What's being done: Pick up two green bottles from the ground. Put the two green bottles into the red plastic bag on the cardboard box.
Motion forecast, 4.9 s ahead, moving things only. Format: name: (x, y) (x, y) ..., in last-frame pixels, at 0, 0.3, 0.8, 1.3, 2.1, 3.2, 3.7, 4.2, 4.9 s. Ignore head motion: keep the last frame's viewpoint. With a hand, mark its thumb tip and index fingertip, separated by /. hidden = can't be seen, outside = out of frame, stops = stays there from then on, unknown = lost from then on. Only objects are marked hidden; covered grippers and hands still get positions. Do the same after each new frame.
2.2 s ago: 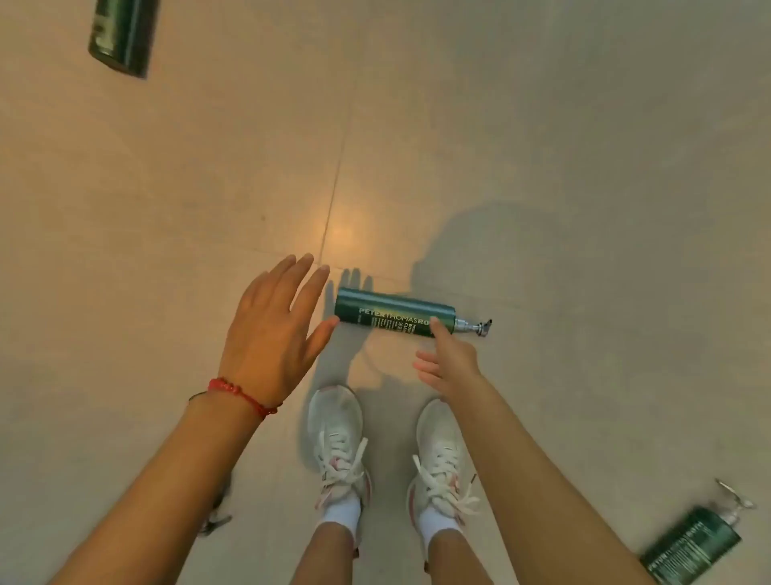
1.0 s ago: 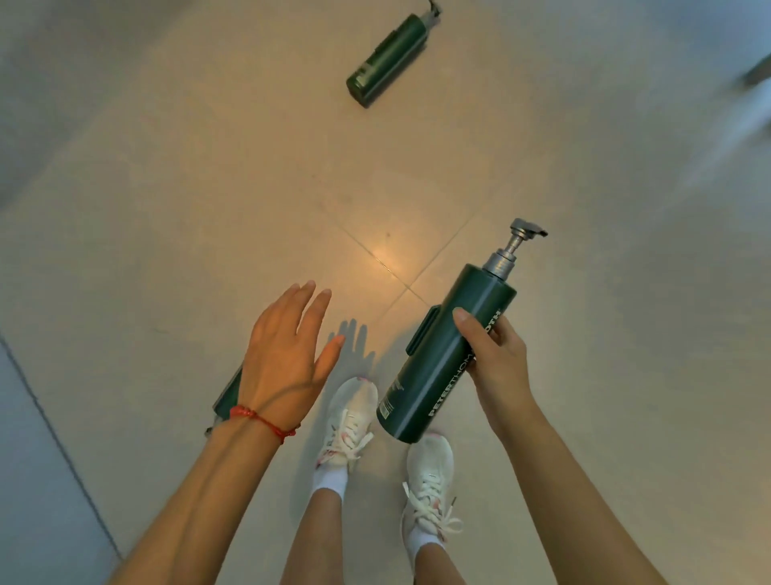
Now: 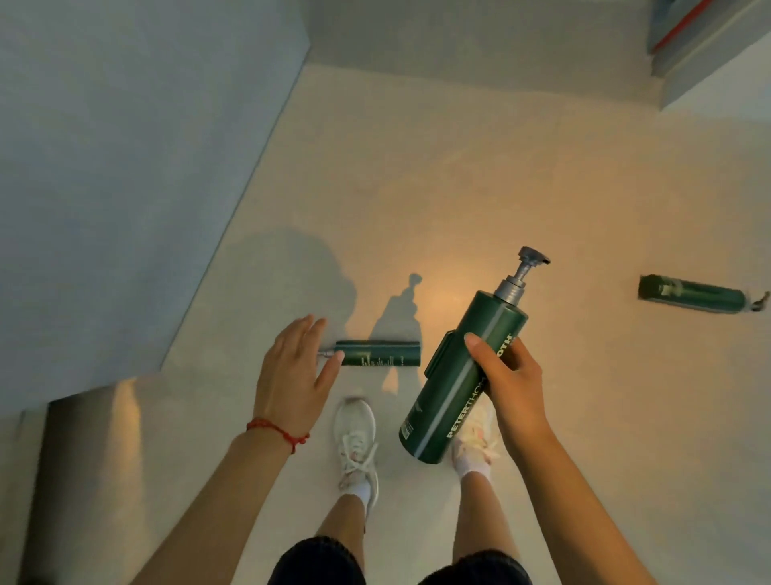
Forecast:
green pump bottle: (467, 368) (444, 311) (412, 311) (412, 307) (440, 279) hidden hidden hidden hidden
green pump bottle: (373, 353) (373, 353) (373, 353) (372, 355) (354, 348) hidden hidden hidden hidden
left hand: (336, 354)/(321, 320) (335, 340)/(315, 321) (342, 352)/(327, 366) (349, 345)/(351, 354) (319, 296)/(324, 299) unknown
right hand: (464, 338)/(471, 331) (431, 287)/(436, 282) (395, 300)/(400, 293) (397, 298)/(399, 292) (409, 238)/(405, 241) unknown

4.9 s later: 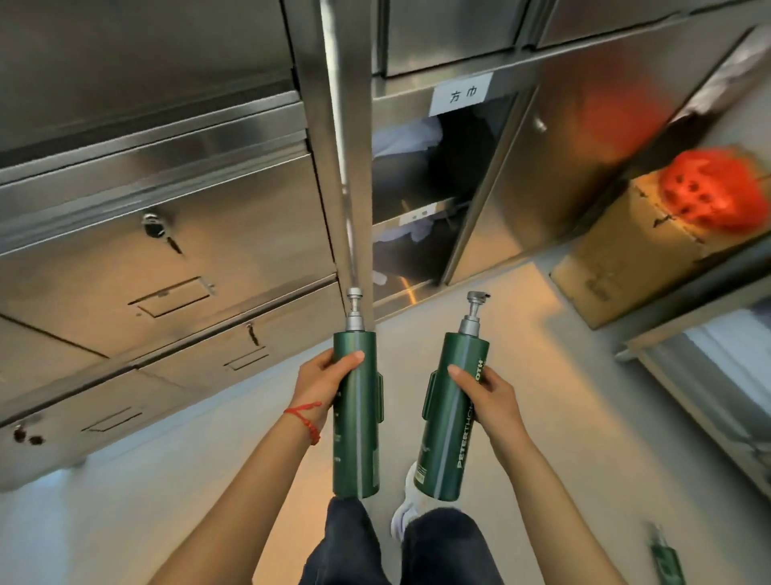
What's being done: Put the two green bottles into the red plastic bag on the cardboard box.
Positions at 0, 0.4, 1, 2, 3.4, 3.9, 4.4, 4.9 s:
green pump bottle: (453, 408) (537, 335) (634, 259) outside outside (765, 188) outside (770, 178)
green pump bottle: (355, 405) (446, 324) (566, 235) (714, 168) (745, 165) (743, 170) (745, 166) (746, 164)
left hand: (363, 353)/(359, 349) (470, 274)/(462, 273) (610, 192)/(604, 192) (765, 132)/(764, 127) (767, 154)/outside (759, 161)/(765, 147) (763, 156)/(766, 140) (765, 154)/(769, 139)
right hand: (448, 368)/(450, 366) (546, 292)/(547, 292) (661, 218)/(663, 221) outside (769, 166)/outside (761, 169)/outside outside (768, 161)/outside

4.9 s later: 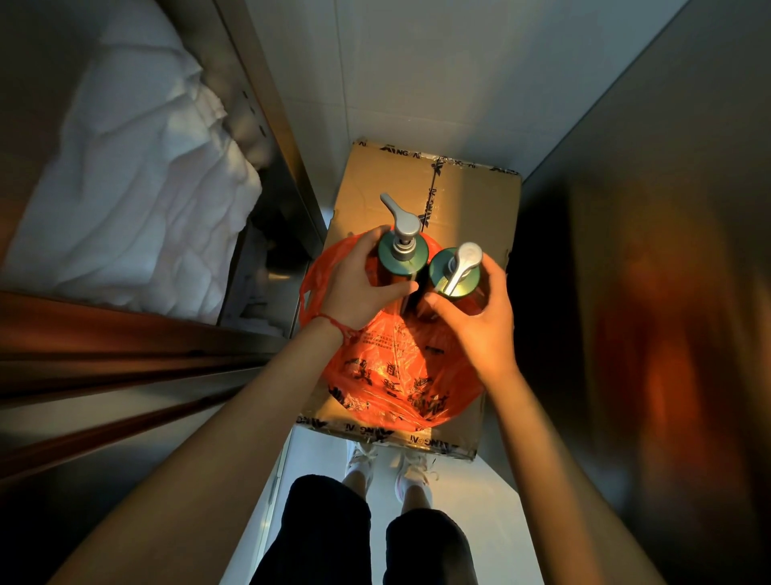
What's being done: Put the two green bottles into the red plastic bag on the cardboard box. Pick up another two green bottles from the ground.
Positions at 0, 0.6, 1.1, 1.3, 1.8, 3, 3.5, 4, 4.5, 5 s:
green pump bottle: outside outside outside outside outside outside outside outside outside (642, 575)
left hand: (413, 286)/(392, 231) (404, 303)/(371, 248) (394, 408)/(369, 360) (405, 510)/(383, 448) outside outside outside outside outside outside
right hand: (427, 300)/(467, 256) (439, 316)/(485, 272) (451, 411)/(482, 365) (458, 513)/(484, 458) outside outside outside outside outside outside/(653, 566)

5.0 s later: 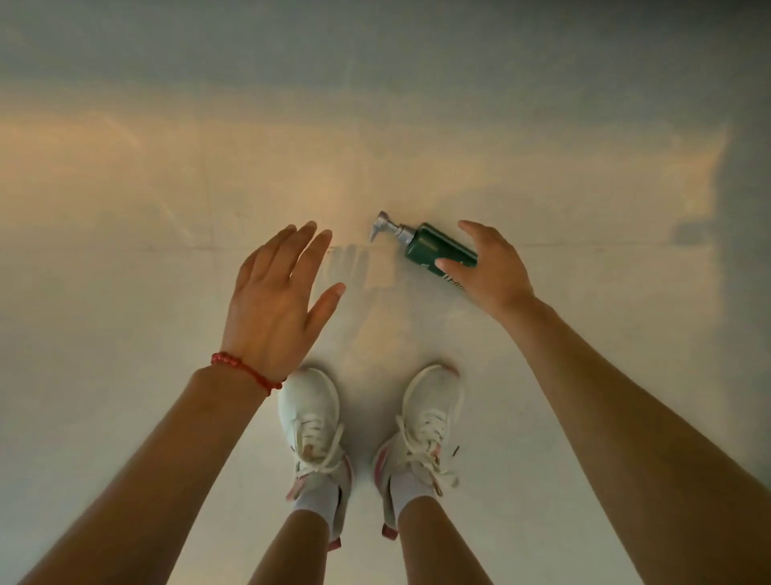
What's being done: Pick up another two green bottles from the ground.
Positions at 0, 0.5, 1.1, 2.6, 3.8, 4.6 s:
green pump bottle: (448, 256) (425, 288) hidden hidden hidden outside
left hand: (342, 277)/(320, 237) (288, 268)/(271, 231) unknown
right hand: (437, 261)/(457, 222) (390, 259)/(399, 246) unknown

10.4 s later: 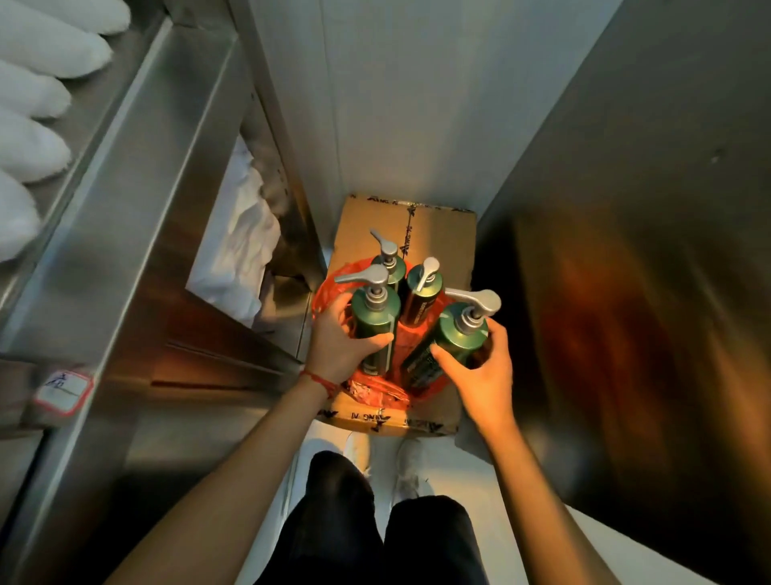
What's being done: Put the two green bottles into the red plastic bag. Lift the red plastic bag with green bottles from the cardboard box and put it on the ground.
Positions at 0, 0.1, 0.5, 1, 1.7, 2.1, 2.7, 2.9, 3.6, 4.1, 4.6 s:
green pump bottle: (446, 343) (444, 342) (435, 341) (431, 339) (426, 345) stops
green pump bottle: (375, 326) (377, 325) (383, 324) (391, 328) (385, 341) stops
red plastic bag: (388, 338) (388, 338) (388, 338) (388, 338) (388, 338) (388, 338) (388, 338) (388, 338) (386, 334) (386, 333) (400, 312)
left hand: (395, 336)/(375, 282) (397, 335)/(377, 288) (394, 342)/(380, 299) (401, 342)/(388, 304) (391, 355)/(381, 317) (393, 356)/(378, 316) (363, 359)/(348, 323) (334, 334)/(325, 315) (319, 315)/(317, 315) (320, 304)/(320, 306) (321, 266)/(323, 264)
right hand: (429, 351)/(466, 317) (427, 349)/(463, 318) (418, 349)/(448, 321) (410, 350)/(438, 318) (407, 360)/(431, 322) (406, 359)/(430, 321) (443, 363)/(462, 337) (468, 350)/(478, 337) (460, 338)/(464, 337) (461, 330)/(461, 332) (494, 301)/(490, 300)

